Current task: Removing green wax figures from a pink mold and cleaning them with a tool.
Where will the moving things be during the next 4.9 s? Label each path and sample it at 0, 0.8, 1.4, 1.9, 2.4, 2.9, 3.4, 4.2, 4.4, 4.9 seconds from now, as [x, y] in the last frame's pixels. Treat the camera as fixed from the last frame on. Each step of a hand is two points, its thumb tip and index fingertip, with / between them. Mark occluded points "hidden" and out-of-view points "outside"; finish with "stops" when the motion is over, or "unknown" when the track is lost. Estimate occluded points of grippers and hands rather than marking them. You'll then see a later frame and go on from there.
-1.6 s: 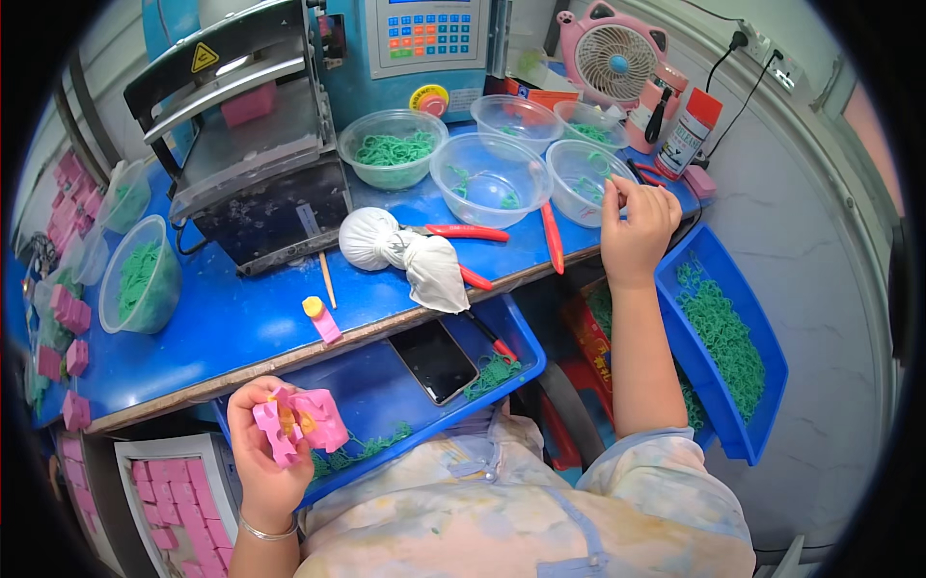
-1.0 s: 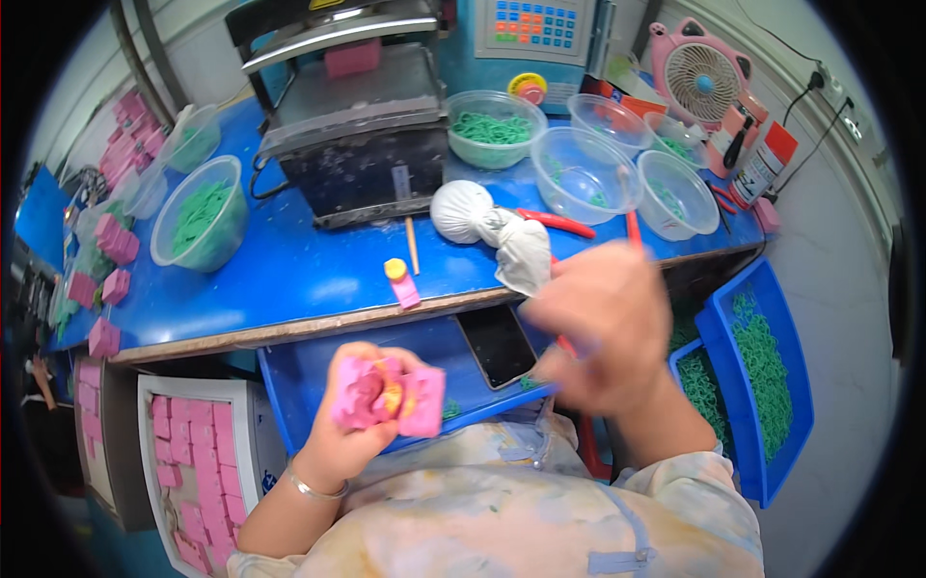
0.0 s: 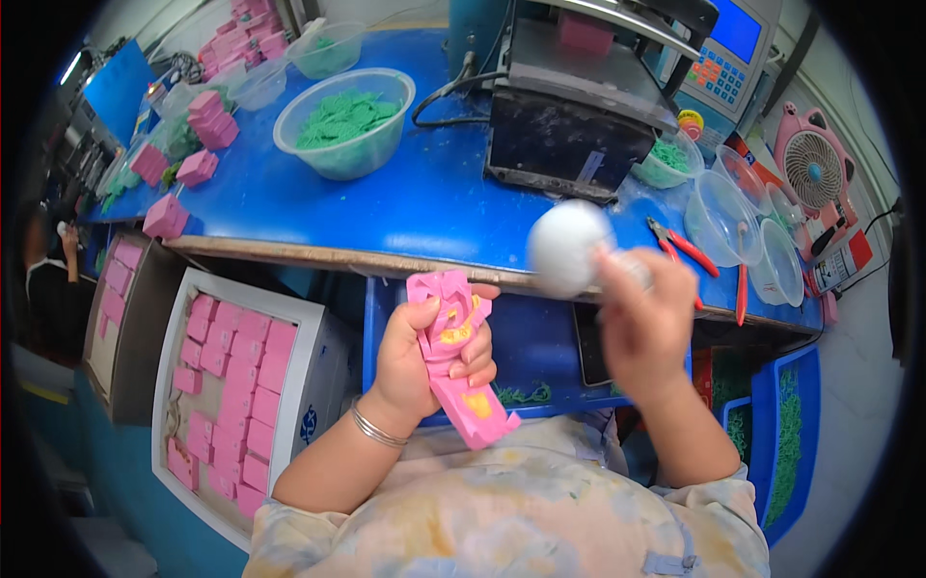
pink rubber mold: [460, 354] [486, 348] [510, 373] [520, 404] [528, 370] [512, 387] [511, 388] [520, 361] [497, 331] [512, 360]
pink mold plug with yellow tip: [557, 263] [538, 273] [522, 353] hidden hidden hidden hidden hidden hidden hidden
white cloth powder pouch: [586, 253] [655, 236] stops
left hand: [427, 299]/[497, 295] [482, 344]/[480, 293] [478, 361]/[511, 323] [511, 401]/[522, 364] [522, 380]/[509, 350] [502, 356]/[495, 335] [498, 356]/[510, 333] [505, 358]/[519, 306] [469, 328]/[486, 281] [518, 393]/[511, 317]
right hand: [610, 294]/[595, 256] [562, 289]/[573, 280] [517, 385]/[529, 341] [502, 312]/[521, 342] [529, 326]/[520, 331] [498, 388]/[490, 370] [498, 398]/[498, 377] [529, 353]/[530, 320] [527, 372]/[524, 325] [529, 367]/[542, 319]

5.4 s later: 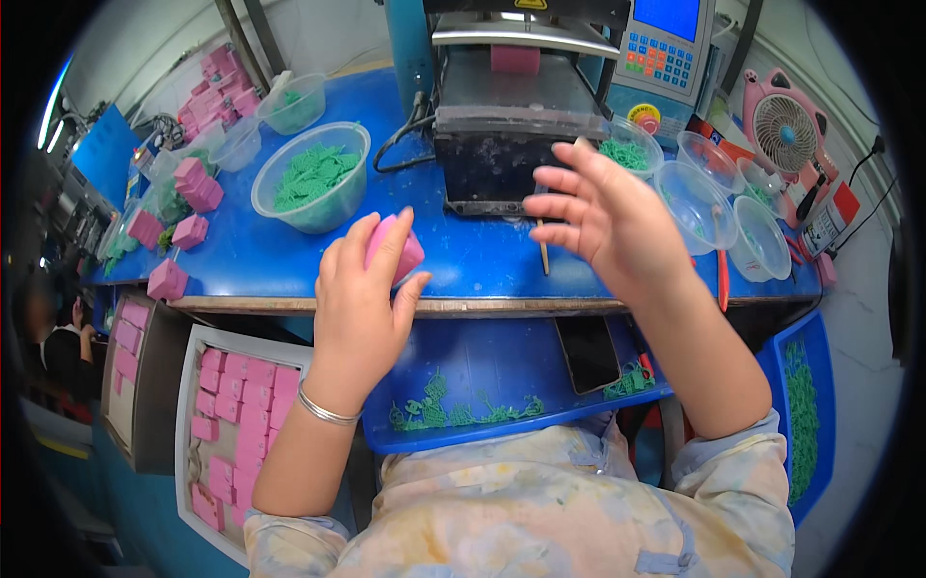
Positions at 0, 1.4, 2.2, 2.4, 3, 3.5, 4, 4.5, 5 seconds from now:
pink rubber mold: [395, 249] [484, 322] [547, 158] [548, 105] [524, 62] hidden hidden hidden hidden
pink rubber mold: [515, 59] [515, 59] [416, 244] [423, 248] [425, 250] [425, 250] [413, 258] [209, 409] [224, 430]
clear acrylic plate: [519, 98] [486, 354] [535, 271] [565, 205] [526, 94] [519, 109] stops
left hand: [416, 283]/[399, 216] [488, 370]/[484, 315] [421, 272]/[396, 241] [441, 276]/[416, 234] [440, 276]/[413, 237] [440, 273]/[412, 236] [432, 281]/[394, 244] [231, 407]/[198, 403] [230, 446]/[212, 440]
right hand: [580, 143]/[551, 153] [525, 430]/[485, 376] [634, 346]/[561, 272] [674, 232]/[580, 193] [599, 117]/[563, 140] [583, 119]/[549, 153] [572, 112]/[540, 144] [614, 109]/[599, 131] [623, 109]/[611, 129]

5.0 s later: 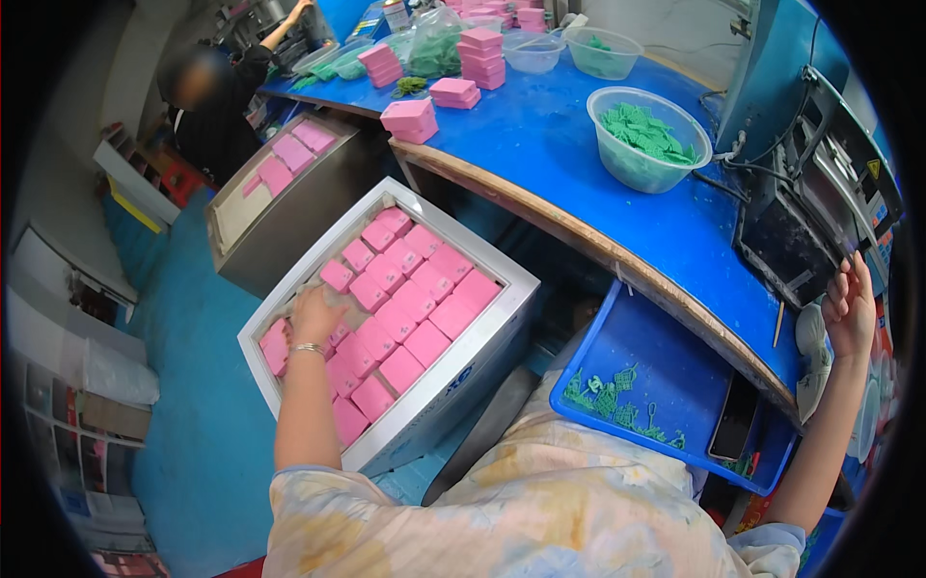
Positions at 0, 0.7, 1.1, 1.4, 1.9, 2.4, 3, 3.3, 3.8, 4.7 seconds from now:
pink rubber mold: [327, 327] [662, 344] [708, 397] [717, 395] [724, 372] [715, 385] [727, 421] [728, 392] [713, 395] [711, 391]
pink mold plug with yellow tip: hidden hidden [726, 402] [735, 406] [761, 342] [775, 323] stops
left hand: [345, 309]/[328, 293] [642, 360]/[645, 313] [702, 441]/[729, 383] [710, 439]/[728, 379] [681, 355]/[695, 326] [697, 424]/[721, 353] [710, 424]/[710, 374] [708, 367]/[714, 374] [679, 296]/[718, 334] [697, 315]/[710, 349]
right hand: [855, 255]/[843, 263] [676, 414]/[681, 379] [708, 401]/[701, 398] [735, 399]/[708, 434] [771, 346]/[743, 354] [716, 383]/[711, 371] [726, 413]/[712, 396] [729, 397]/[738, 386] [695, 397]/[720, 358] [705, 383]/[710, 380]

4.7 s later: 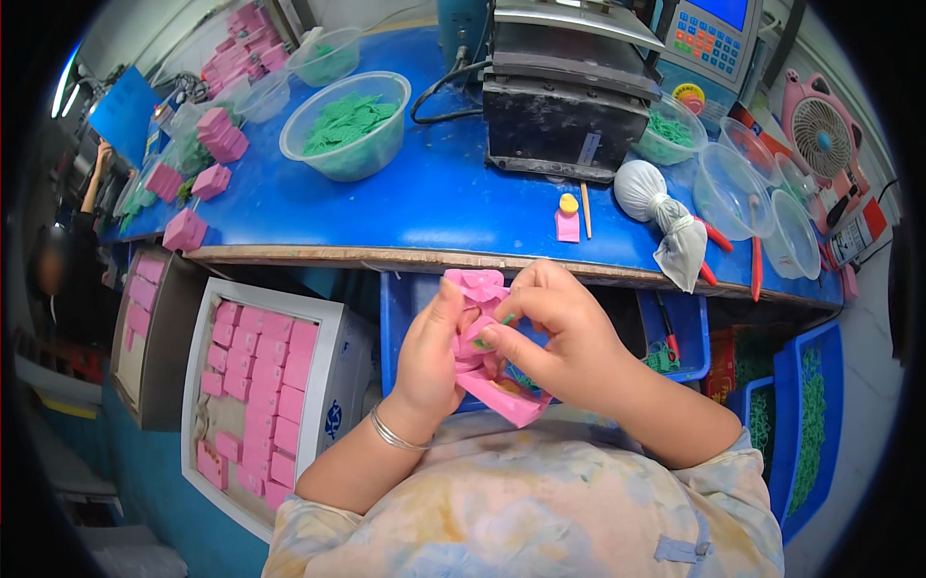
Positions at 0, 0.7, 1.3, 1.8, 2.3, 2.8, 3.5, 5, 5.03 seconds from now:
pink rubber mold: [485, 347] [489, 352] [494, 349] [489, 325] [457, 210] stops
green wax figure: [492, 334] [484, 342] [500, 339] [507, 334] [564, 245] [515, 286] [520, 326] [537, 364] [536, 364]
left hand: [436, 274]/[496, 290] [454, 300]/[500, 291] [452, 297]/[502, 287] [485, 331]/[486, 265] [488, 239]/[461, 191] [527, 309]/[530, 299] [525, 352]/[525, 339] [521, 382]/[526, 364] [521, 384]/[525, 365]
right hand: [490, 334]/[501, 327] [505, 352]/[497, 327] [518, 346]/[519, 333] [541, 350]/[539, 331] [577, 280]/[552, 292] [537, 325]/[534, 344] [542, 341]/[535, 326] [546, 352]/[538, 333] [546, 351]/[538, 330]

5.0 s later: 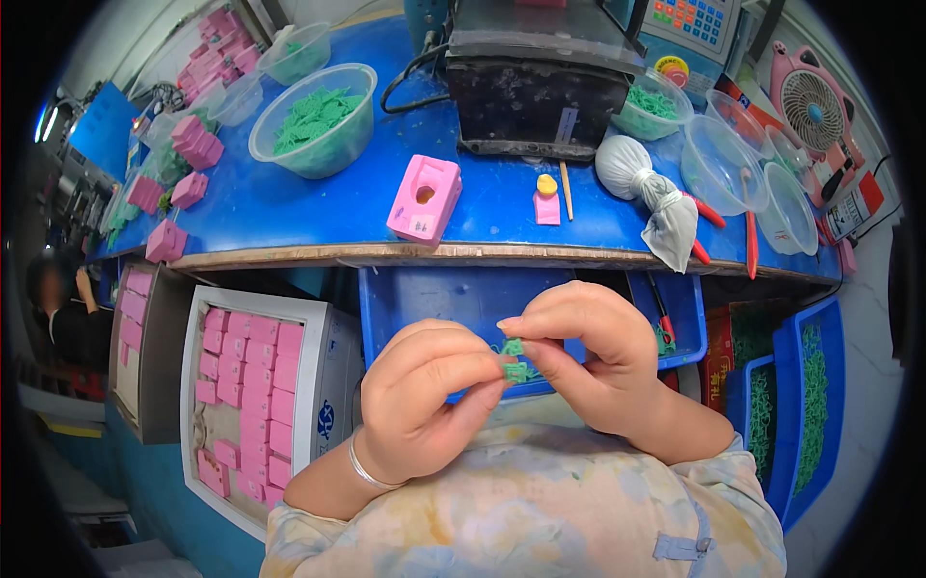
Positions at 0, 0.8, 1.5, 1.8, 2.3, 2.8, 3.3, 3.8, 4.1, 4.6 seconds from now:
green wax figure: [514, 360] [506, 350] [489, 344] [489, 344] [490, 351] [503, 364] [505, 368] [501, 370] stops
wooden-handled craft knife: [567, 189] [567, 189] [559, 196] [619, 230] [658, 352] [622, 412] [619, 416] [619, 404] [622, 391] [623, 380]
left hand: [501, 380]/[500, 362] [522, 388]/[516, 325] [508, 370]/[500, 322] [508, 366]/[501, 324] [508, 371]/[501, 329] [509, 383]/[503, 342] [509, 384]/[508, 344] [505, 379]/[507, 345] [503, 380]/[508, 351] [509, 382]/[514, 357]
right hand: [525, 345]/[513, 324] [515, 370]/[509, 347] [566, 273]/[571, 236] [627, 243]/[633, 231] [611, 356]/[589, 344] [570, 393]/[555, 378] [561, 398]/[554, 386] [550, 402]/[552, 380] [566, 396]/[550, 377] [573, 388]/[551, 379]

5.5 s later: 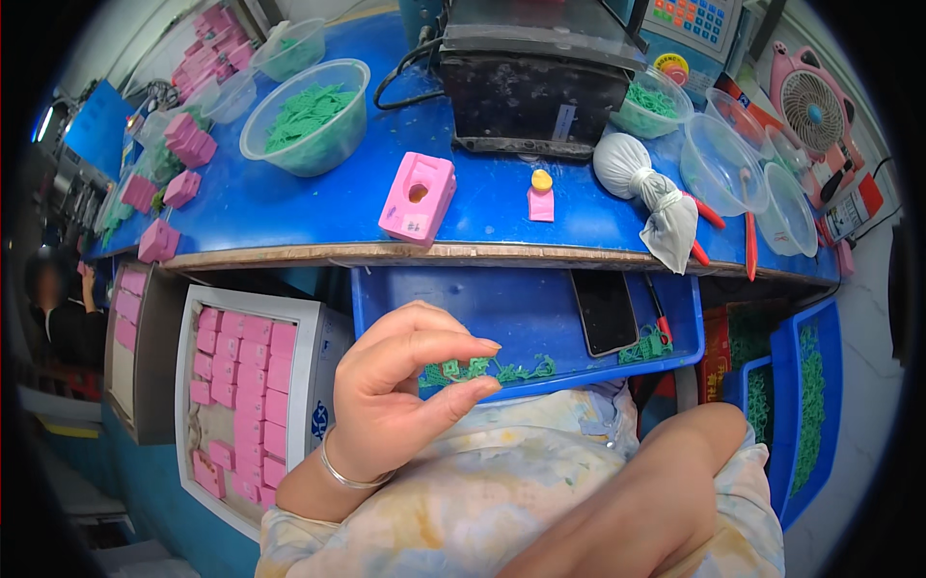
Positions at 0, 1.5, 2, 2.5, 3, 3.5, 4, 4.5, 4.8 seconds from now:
green wax figure: [470, 368] [488, 391] [470, 393] [479, 404] [486, 396] [522, 403] [520, 411] [526, 417] [528, 414]
wooden-handled craft knife: hidden [622, 435] [626, 449] [630, 466] [551, 394] [590, 400] [662, 419] [635, 454] [631, 457]
left hand: [491, 389]/[489, 347] [489, 397]/[509, 359] [509, 424]/[507, 384] [519, 431]/[516, 397] [485, 394]/[509, 357] [509, 420]/[515, 375] [500, 423]/[515, 373] [498, 429]/[518, 381] [499, 428]/[517, 380]
right hand: outside [561, 430]/[546, 409] [601, 530]/[589, 516] [546, 459]/[571, 442] [534, 413]/[513, 376] [535, 410]/[546, 389] [589, 434]/[581, 389] [554, 441]/[567, 417] [553, 449]/[556, 424]

